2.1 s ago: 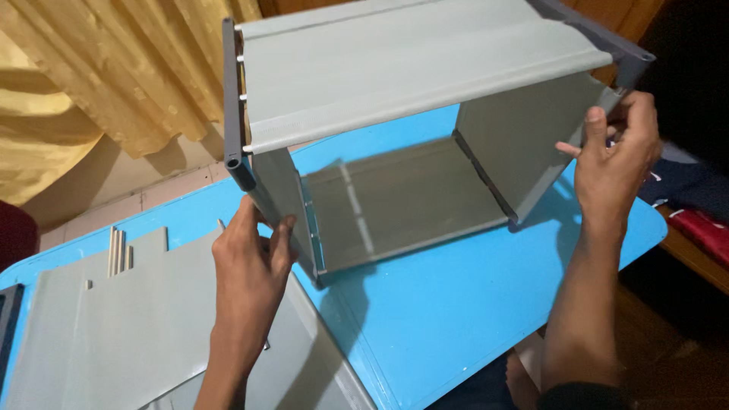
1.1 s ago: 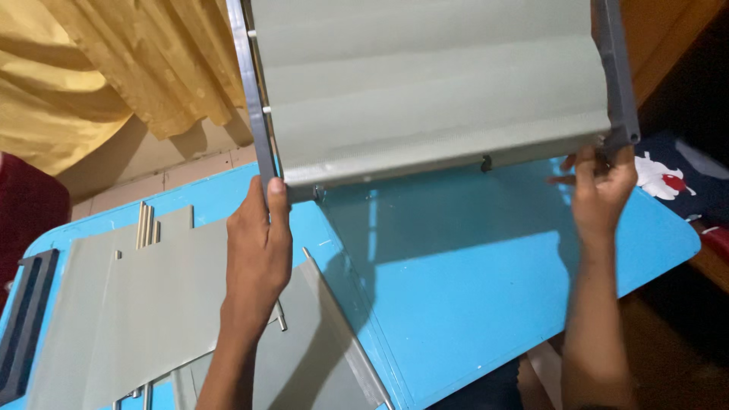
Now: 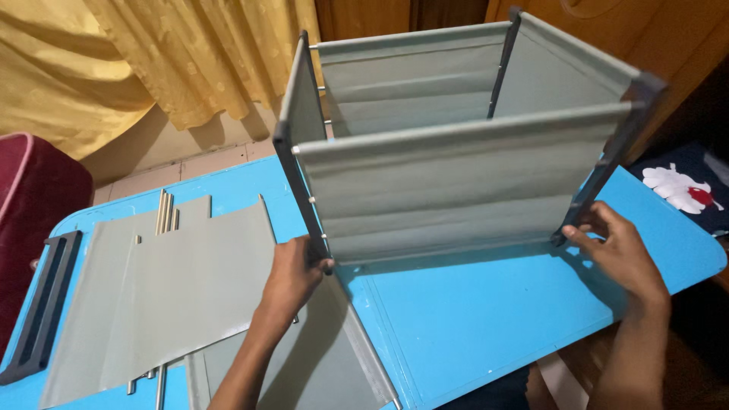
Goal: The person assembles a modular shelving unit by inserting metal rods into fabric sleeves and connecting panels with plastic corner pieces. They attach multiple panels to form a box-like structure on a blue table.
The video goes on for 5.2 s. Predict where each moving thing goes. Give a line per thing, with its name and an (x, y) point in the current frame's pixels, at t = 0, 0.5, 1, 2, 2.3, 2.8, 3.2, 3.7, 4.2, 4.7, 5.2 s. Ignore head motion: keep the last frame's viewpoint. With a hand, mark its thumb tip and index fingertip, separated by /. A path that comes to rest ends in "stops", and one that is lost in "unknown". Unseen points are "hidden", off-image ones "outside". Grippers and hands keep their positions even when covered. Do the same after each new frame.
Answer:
grey box-shaped shelving frame: (450, 148) (466, 147) (470, 131) stops
grey fabric panel with two metal rods: (203, 285) (203, 285) (203, 285) (203, 285) (202, 286) (211, 284) (212, 283) (300, 312) (323, 308) stops
left hand: (329, 260)/(320, 257) (345, 240)/(339, 234) (349, 241)/(333, 224) (168, 336)/(140, 327) (162, 351)/(152, 340) (157, 349)/(123, 324) (143, 354)/(137, 325) (243, 352)/(228, 342) (266, 361)/(251, 350) (296, 324)/(281, 301) (311, 192)/(304, 172)
right hand: (565, 233)/(572, 225) (562, 235)/(573, 220) (548, 246)/(563, 245) (270, 271)/(277, 253) (278, 251)/(287, 230) (281, 249)/(287, 231) (284, 255)/(286, 248) (349, 272)/(344, 271) (372, 261)/(375, 270) (370, 240)/(367, 245) (358, 231)/(357, 237)

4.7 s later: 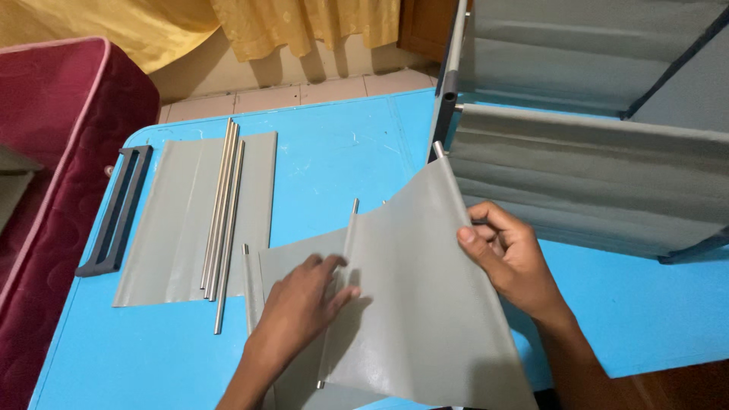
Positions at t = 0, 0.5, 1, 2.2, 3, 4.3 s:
grey box-shaped shelving frame: (587, 123) (587, 123) (587, 123) (604, 119) (582, 93) (561, 103)
grey fabric panel with two metal rods: (416, 298) (417, 303) (419, 296) (437, 291) (463, 291) (491, 309)
left hand: (354, 294)/(342, 264) (419, 165)/(414, 139) (438, 128)/(438, 96) (447, 88)/(472, 81) (442, 97)/(465, 96) (456, 131)/(485, 127)
right hand: (465, 234)/(455, 237) (459, 222)/(451, 227) (455, 194)/(452, 203) (473, 189)/(479, 204) (490, 207)/(499, 216) (514, 240)/(518, 241)

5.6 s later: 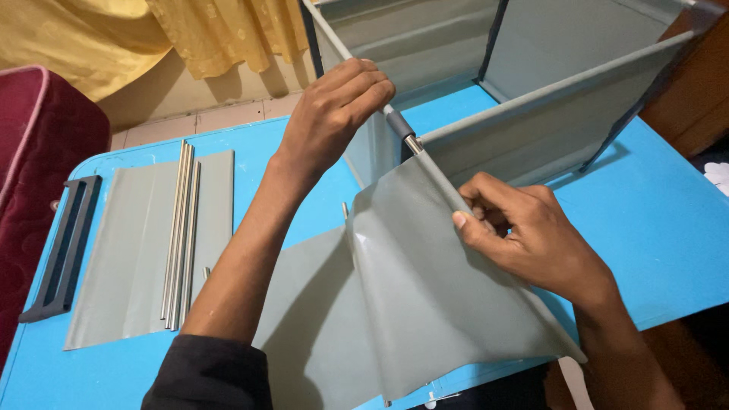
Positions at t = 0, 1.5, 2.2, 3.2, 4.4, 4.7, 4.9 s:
grey box-shaped shelving frame: (496, 97) (504, 100) (501, 102) (421, 83) (411, 81) (415, 79) (417, 75)
grey fabric panel with two metal rods: (439, 285) (445, 295) (450, 297) (456, 299) (547, 239) (566, 233) (572, 228)
left hand: (379, 98)/(385, 89) (399, 179)/(423, 147) (394, 157)/(415, 144) (400, 150)/(418, 125) (465, 144)/(476, 114) (477, 143)/(485, 117) (482, 146)/(491, 115)
right hand: (456, 219)/(464, 218) (454, 238)/(464, 237) (472, 251)/(478, 252) (475, 246)/(483, 243) (548, 168)/(547, 153) (559, 166)/(553, 152) (562, 160)/(555, 143)

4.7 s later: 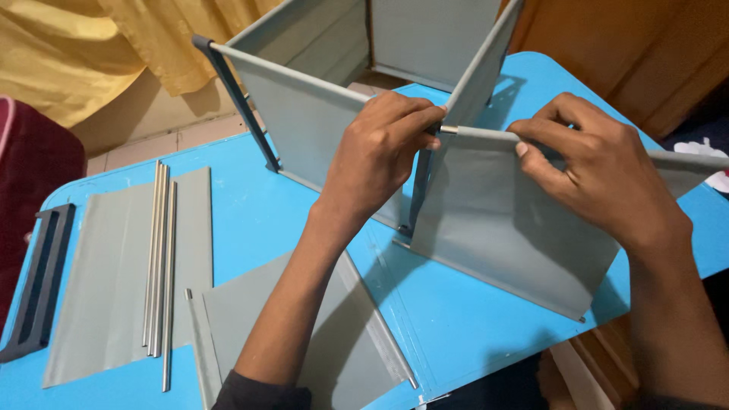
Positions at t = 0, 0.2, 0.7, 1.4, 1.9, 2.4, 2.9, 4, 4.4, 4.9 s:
grey box-shaped shelving frame: (367, 80) (368, 75) (371, 73) (367, 74) (365, 76) (363, 76) (365, 82) (353, 85) (358, 87) (364, 90)
grey fabric panel with two metal rods: (530, 222) (533, 217) (535, 213) (535, 206) (534, 211) (535, 211) (535, 194) (535, 194) (543, 184) (551, 192)
left hand: (437, 138)/(441, 111) (443, 140)/(446, 108) (451, 136)/(455, 104) (457, 131)/(458, 103) (456, 134)/(459, 105) (452, 136)/(458, 104) (414, 171)/(415, 153) (412, 245)/(420, 232) stops
right hand: (525, 151)/(519, 137) (527, 145)/(519, 128) (535, 155)/(530, 135) (536, 158)/(528, 134) (528, 157)/(523, 133) (519, 150)/(513, 130) (554, 168)/(553, 141) (488, 264)/(484, 257) (579, 237)/(602, 247) (600, 258)/(604, 247)

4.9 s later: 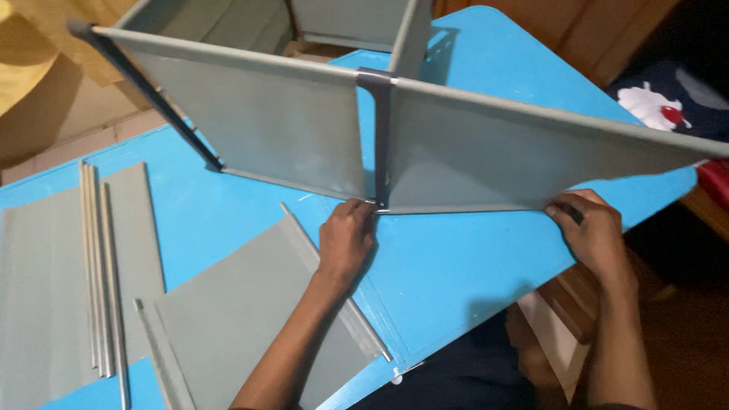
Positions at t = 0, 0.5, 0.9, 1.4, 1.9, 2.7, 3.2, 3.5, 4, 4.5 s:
left hand: (367, 220)/(373, 208) (379, 217)/(376, 211) (368, 229)/(384, 213) (381, 214)/(374, 199) (379, 208)/(372, 192) (382, 209)/(375, 200) stops
right hand: (550, 211)/(553, 200) (558, 218)/(557, 209) (557, 230)/(561, 216) (538, 223)/(546, 215) (529, 224)/(538, 215) (520, 231)/(529, 213) (520, 233)/(527, 220) (522, 233)/(529, 221) (525, 242)/(531, 232) (523, 241)/(528, 228)

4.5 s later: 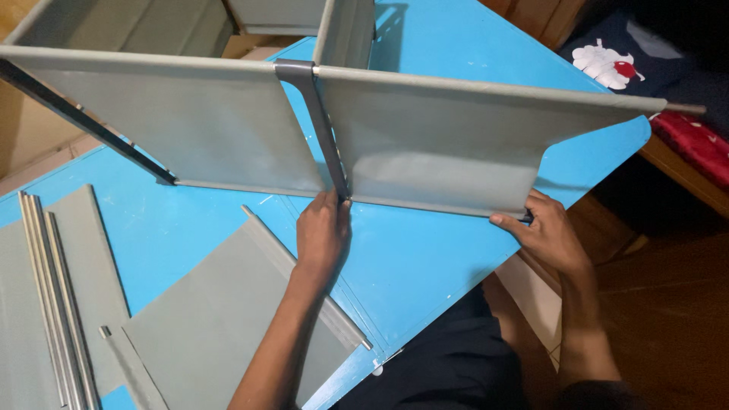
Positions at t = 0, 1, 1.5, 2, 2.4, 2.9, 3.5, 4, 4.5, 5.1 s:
grey box-shaped shelving frame: (230, 59) (230, 62) (229, 56) (227, 57) (211, 50) (211, 50) (201, 48) (202, 48) (205, 46) (220, 48)
left hand: (345, 203)/(342, 191) (347, 203)/(342, 188) (347, 202)/(340, 189) (346, 204)/(339, 192) (343, 191)/(324, 185) (284, 72)/(272, 15) (296, 65)/(305, 48) (295, 69)/(304, 52) (297, 67)/(306, 50) (315, 147)/(300, 128)
right hand: (492, 218)/(497, 204) (488, 217)/(492, 201) (499, 226)/(503, 200) (539, 190)/(533, 182) (525, 197)/(543, 193) (350, 97)/(348, 43) (335, 88)/(341, 58) (336, 91)/(348, 69) (336, 88)/(355, 73) (377, 200)/(370, 175)

